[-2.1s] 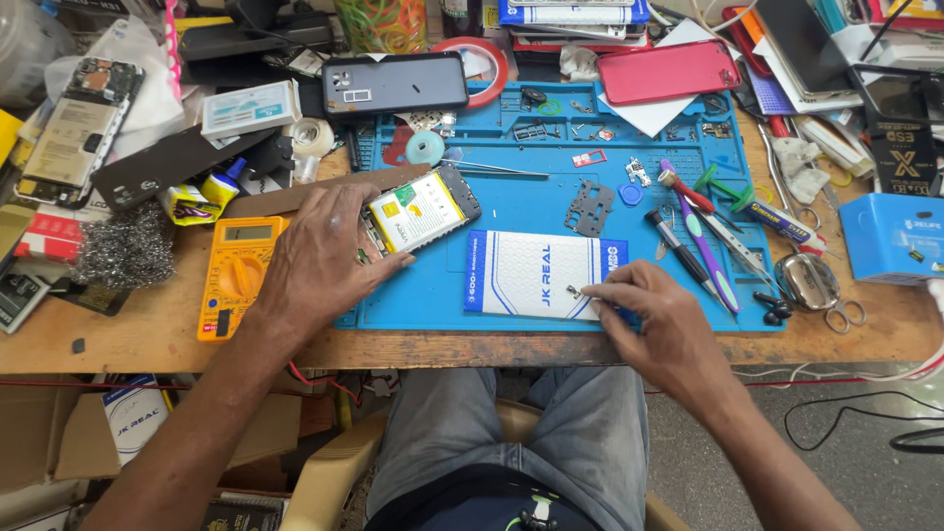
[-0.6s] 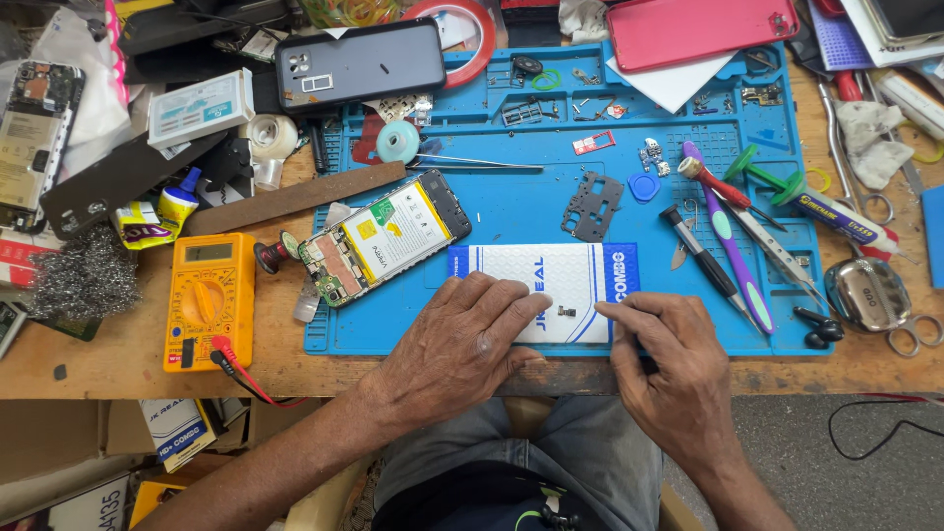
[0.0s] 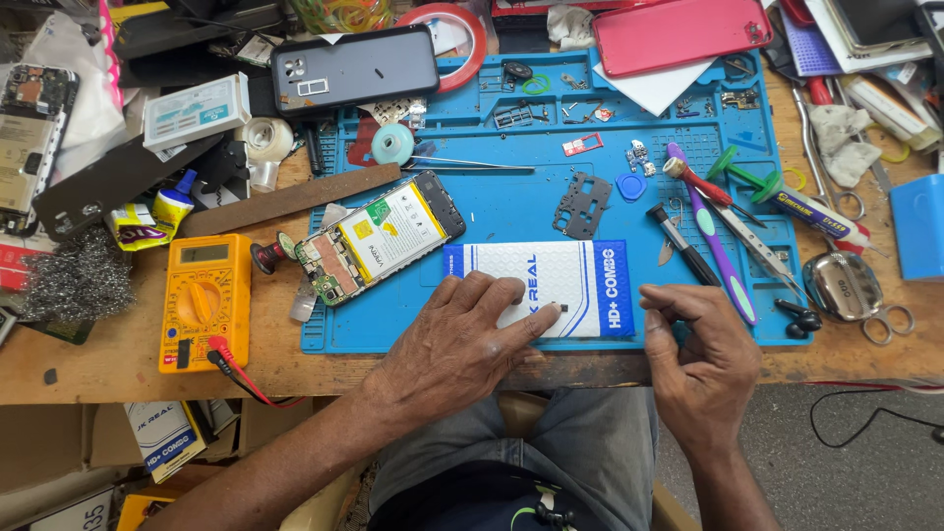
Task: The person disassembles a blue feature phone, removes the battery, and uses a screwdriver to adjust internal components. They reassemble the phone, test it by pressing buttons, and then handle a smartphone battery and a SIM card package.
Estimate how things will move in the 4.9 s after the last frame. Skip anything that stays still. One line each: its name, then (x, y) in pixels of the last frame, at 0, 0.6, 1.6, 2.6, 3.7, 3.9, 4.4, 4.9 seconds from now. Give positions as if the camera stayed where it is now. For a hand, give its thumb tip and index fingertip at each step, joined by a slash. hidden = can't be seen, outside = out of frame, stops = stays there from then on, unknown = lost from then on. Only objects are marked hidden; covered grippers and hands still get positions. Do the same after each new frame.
left hand: (533, 365)/(555, 311) (530, 343)/(553, 297) (532, 330)/(554, 282) (566, 333)/(581, 286) (205, 180)/(205, 172) (221, 173)/(223, 162) (229, 148)/(220, 142) (13, 83)/outside
right hand: (652, 313)/(651, 296) (802, 180)/(812, 149) (883, 117)/(880, 107) (619, 75)/(624, 57) (647, 200)/(649, 185) (650, 207)/(652, 190) (654, 213)/(660, 200) unknown

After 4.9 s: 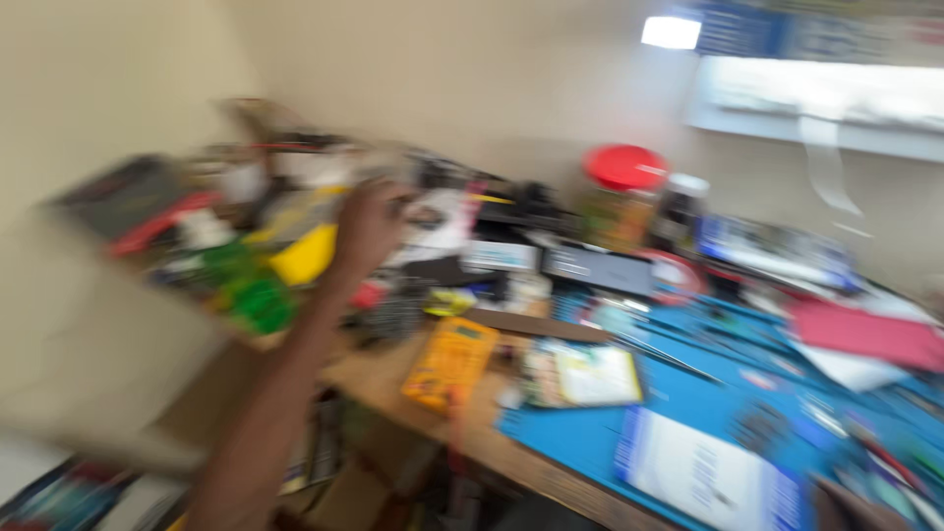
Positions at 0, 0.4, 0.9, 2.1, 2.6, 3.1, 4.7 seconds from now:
green spray bottle: (243, 283) (243, 283) (243, 283) (243, 283) (252, 261) (546, 431) (347, 310)
white tissue: hidden hidden hidden hidden outside (641, 362) hidden
left hand: (411, 209)/(411, 198) (546, 461)/(556, 432) (602, 480)/(621, 451) (265, 219)/(148, 187) (291, 252)/(173, 184) (590, 450)/(557, 351) (383, 310)/(299, 272)

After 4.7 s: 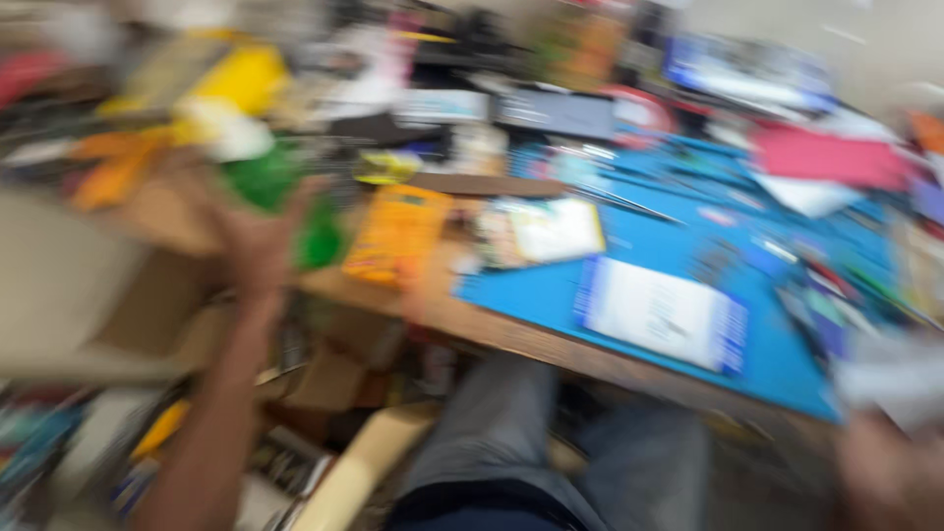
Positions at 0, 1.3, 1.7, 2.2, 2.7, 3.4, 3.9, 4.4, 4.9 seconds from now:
green spray bottle: (273, 195) (291, 214) stops
white tissue: hidden (709, 340) (714, 341) (704, 354) (675, 358) (726, 349) (747, 306) (698, 209) (773, 188)
tiny black phone component: (676, 330) (676, 330) (676, 330) (676, 330) hidden hidden (704, 273) (712, 228) (720, 181)
left hand: (316, 190)/(200, 154) (622, 382)/(652, 337) (626, 384)/(652, 340) (626, 385)/(652, 339) (658, 349)/(666, 333) (664, 335)/(666, 322) (687, 276)/(686, 279) (698, 200)/(717, 195) (700, 194)/(704, 196)

